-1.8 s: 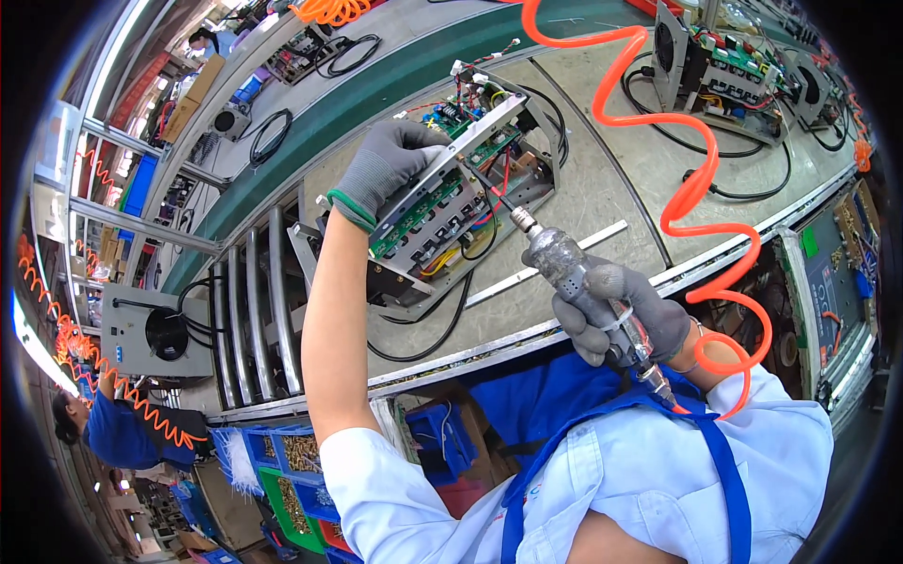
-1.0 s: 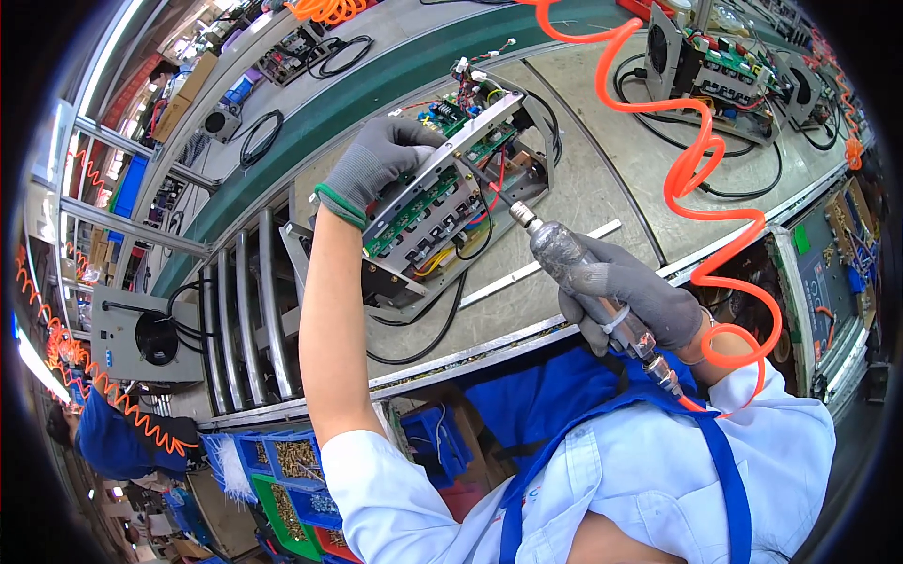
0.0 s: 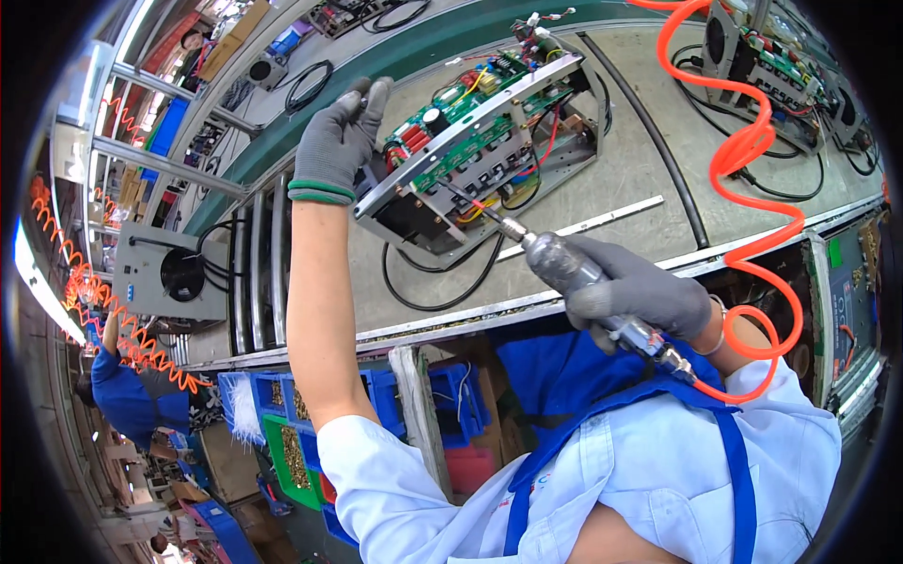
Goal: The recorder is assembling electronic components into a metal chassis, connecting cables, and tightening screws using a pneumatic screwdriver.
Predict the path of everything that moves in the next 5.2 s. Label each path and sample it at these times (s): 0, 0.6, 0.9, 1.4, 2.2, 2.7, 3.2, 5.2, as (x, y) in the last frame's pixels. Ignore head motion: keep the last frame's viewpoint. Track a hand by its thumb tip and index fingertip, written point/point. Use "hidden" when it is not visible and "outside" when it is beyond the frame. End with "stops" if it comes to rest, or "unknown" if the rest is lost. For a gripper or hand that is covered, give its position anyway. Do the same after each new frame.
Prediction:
pneumatic screwdriver: (586, 286) (541, 295) (539, 303) (527, 319) (522, 318) (679, 271) (761, 194) (764, 189)
long perforated metal rail: (581, 226) (581, 226) (581, 226) (581, 226) (581, 226) (581, 226) (580, 227) (502, 300)
left hand: (353, 102)/(362, 83) (382, 167)/(390, 161) (390, 173)/(400, 159) (389, 177)/(402, 158) (383, 180)/(399, 162) (367, 191)/(387, 174) (590, 238)/(586, 223) (514, 314)/(496, 298)
right hand: (577, 302)/(549, 271) (515, 305)/(508, 301) (534, 283)/(507, 308) (520, 294)/(484, 321) (505, 293)/(479, 323) (691, 248)/(665, 264) (760, 179)/(772, 180) (599, 220)/(583, 181)

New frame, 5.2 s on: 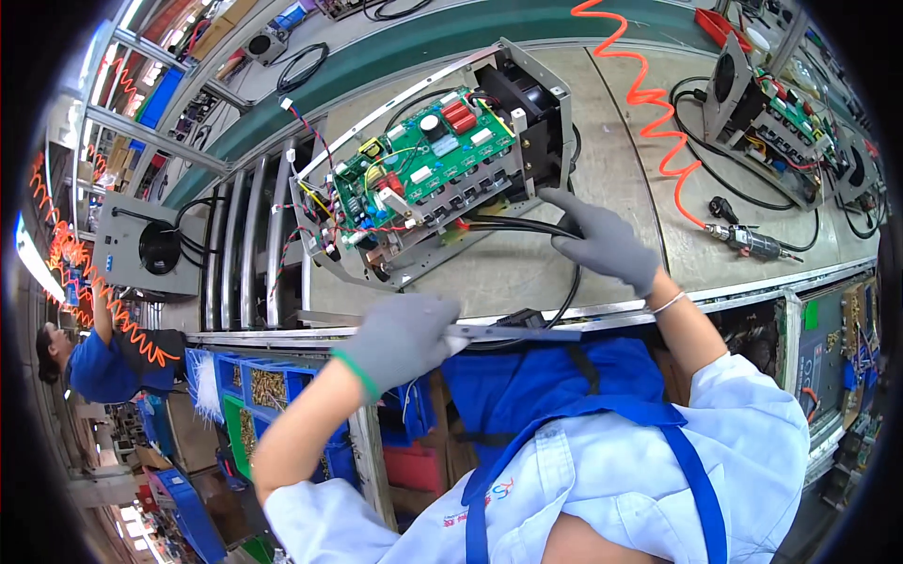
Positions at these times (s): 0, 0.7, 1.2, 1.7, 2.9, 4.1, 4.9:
long perforated metal rail: (444, 331) (506, 280) stops
small white plastic connector: hidden (504, 226) (435, 272) (411, 235) hidden hidden hidden
black sleeved cable bundle: hidden hidden hidden hidden (424, 206) (428, 201) (448, 196)
left hand: (457, 343)/(442, 325) (513, 247)/(484, 216) (478, 249)/(467, 226) (361, 167)/(347, 151) (373, 221)/(362, 212) (445, 254)/(429, 245) (415, 174)/(420, 190)
right hand: (562, 254)/(554, 208) (506, 282)/(525, 263) (458, 283)/(432, 261) (424, 251)/(411, 226) (385, 192)/(391, 167) (398, 188)/(421, 173) (403, 176)/(420, 153)

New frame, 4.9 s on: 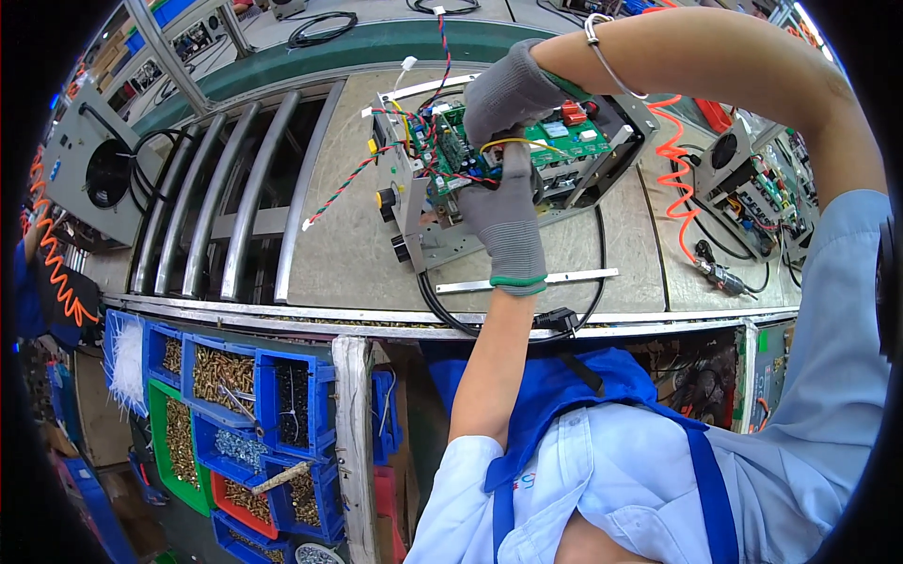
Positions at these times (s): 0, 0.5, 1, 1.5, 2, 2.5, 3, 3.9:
black sleeved cable bundle: (533, 180) (528, 182) (531, 181) (531, 187) (532, 193) (532, 199) (520, 203) (515, 199)
left hand: (512, 148)/(503, 167) (504, 138)/(503, 164) (514, 142)/(478, 139) (524, 137)/(503, 141) (520, 142)/(484, 139) (497, 170)/(476, 160) (493, 179)/(457, 164) (449, 174)/(462, 160)
right hand: (495, 146)/(514, 132) (464, 143)/(510, 145) (472, 138)/(507, 155) (492, 136)/(518, 131) (485, 148)/(525, 146) (483, 166)/(496, 175) (476, 179)/(489, 186) (507, 162)/(511, 147)

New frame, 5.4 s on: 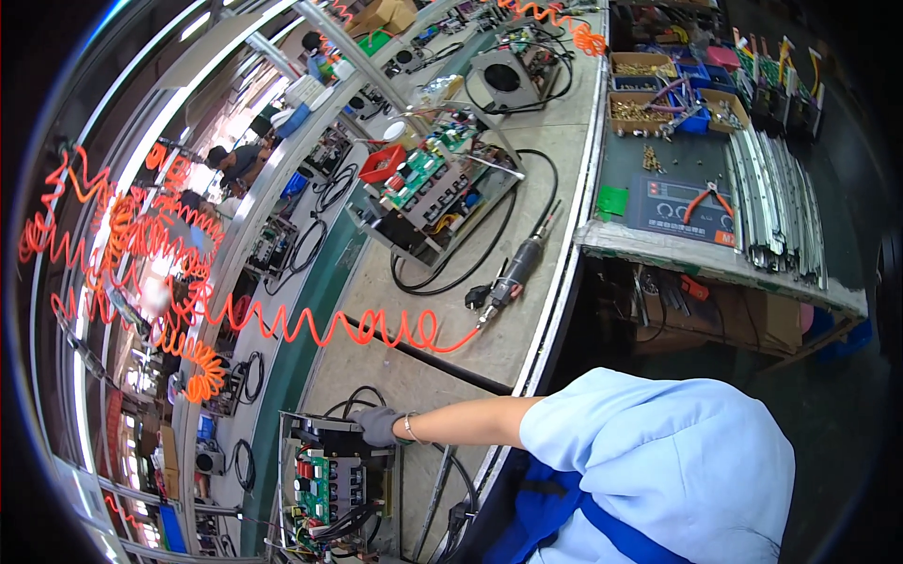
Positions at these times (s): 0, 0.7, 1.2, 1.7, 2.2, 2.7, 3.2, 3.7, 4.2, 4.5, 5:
metal chassis with circuit board: (336, 491) (336, 478) (342, 482) (343, 479) (337, 474) (338, 469) (338, 479) stops
long perforated metal rail: (435, 501) (435, 501) (435, 501) (435, 501) (435, 501) (435, 501) (438, 499) (419, 482) (397, 497) (345, 493) (320, 485)
left hand: (350, 530)/(343, 530) (353, 538)/(349, 535) (386, 550)/(375, 548) (397, 553)/(380, 552) (403, 548)/(383, 545) (391, 536)/(375, 537) (413, 546)/(392, 562) (342, 550)/(309, 556) (333, 529)/(327, 529) (286, 542)/(287, 544) (268, 525)/(255, 520)
right hand: (366, 433)/(354, 424) (374, 413)/(368, 406) (379, 421)/(371, 412) (382, 419)/(371, 406) (390, 409)/(384, 398) (386, 402)/(390, 392) (444, 472)/(429, 464) (437, 458)/(432, 453) (416, 457)/(410, 454) (363, 463)/(362, 461) (318, 501)/(313, 499)

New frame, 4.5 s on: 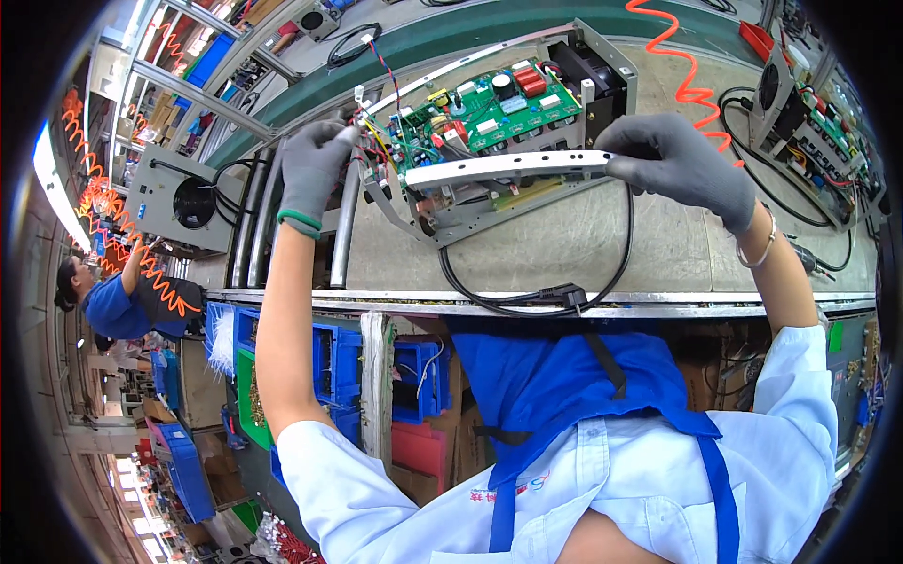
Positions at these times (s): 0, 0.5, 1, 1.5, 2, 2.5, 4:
long perforated metal rail: (536, 164) (514, 123) (540, 107) (522, 133) (512, 93) (502, 108) (496, 114)
left hand: (352, 133)/(345, 137) (375, 95)/(361, 77) (390, 117)/(398, 72) (395, 108)/(391, 106) (395, 105)/(398, 104) (395, 113)/(389, 109) (522, 213)/(514, 180)
right hand: (614, 173)/(602, 166) (494, 134)/(480, 124) (528, 115)/(517, 105) (559, 139)/(550, 118) (517, 92)/(498, 82) (476, 115)/(471, 118) (602, 182)/(587, 171)

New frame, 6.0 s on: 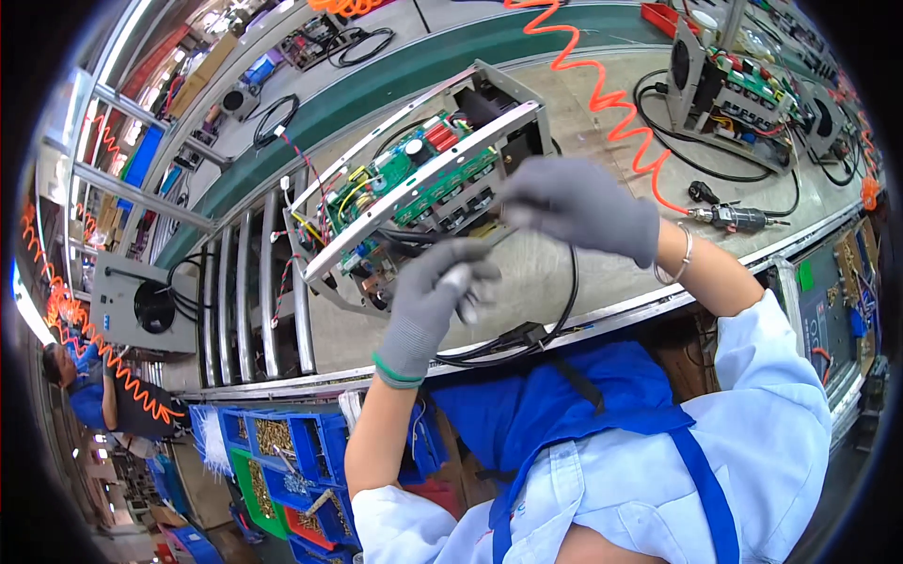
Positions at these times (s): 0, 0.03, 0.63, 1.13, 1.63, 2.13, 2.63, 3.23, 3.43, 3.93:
pneumatic screwdriver: (734, 219) (734, 219) (734, 219) (734, 219) (734, 219) (734, 219) (734, 219) (734, 219) (734, 219) (706, 215)
brass screw: (491, 209) (499, 182) (501, 141) (498, 141) hidden hidden hidden hidden hidden hidden
brass screw: hidden hidden hidden hidden hidden (413, 232) (395, 220) (387, 220) hidden hidden
left hand: (462, 270)/(484, 258) (458, 248)/(480, 230) (487, 124)/(488, 123) (492, 129)/(494, 124) (454, 203)/(443, 157) (380, 262)/(342, 229) (371, 236)/(358, 202) (366, 237)/(352, 205) (371, 236)/(361, 201) (402, 299)/(360, 274)
right hand: (517, 226)/(503, 213) (519, 194)/(508, 177) (515, 152)/(514, 138) (506, 151)/(517, 133) (490, 241)/(482, 209) (426, 247)/(431, 232) (400, 232)/(414, 224) (387, 233)/(404, 236) (392, 228)/(426, 229) (693, 208)/(694, 175)

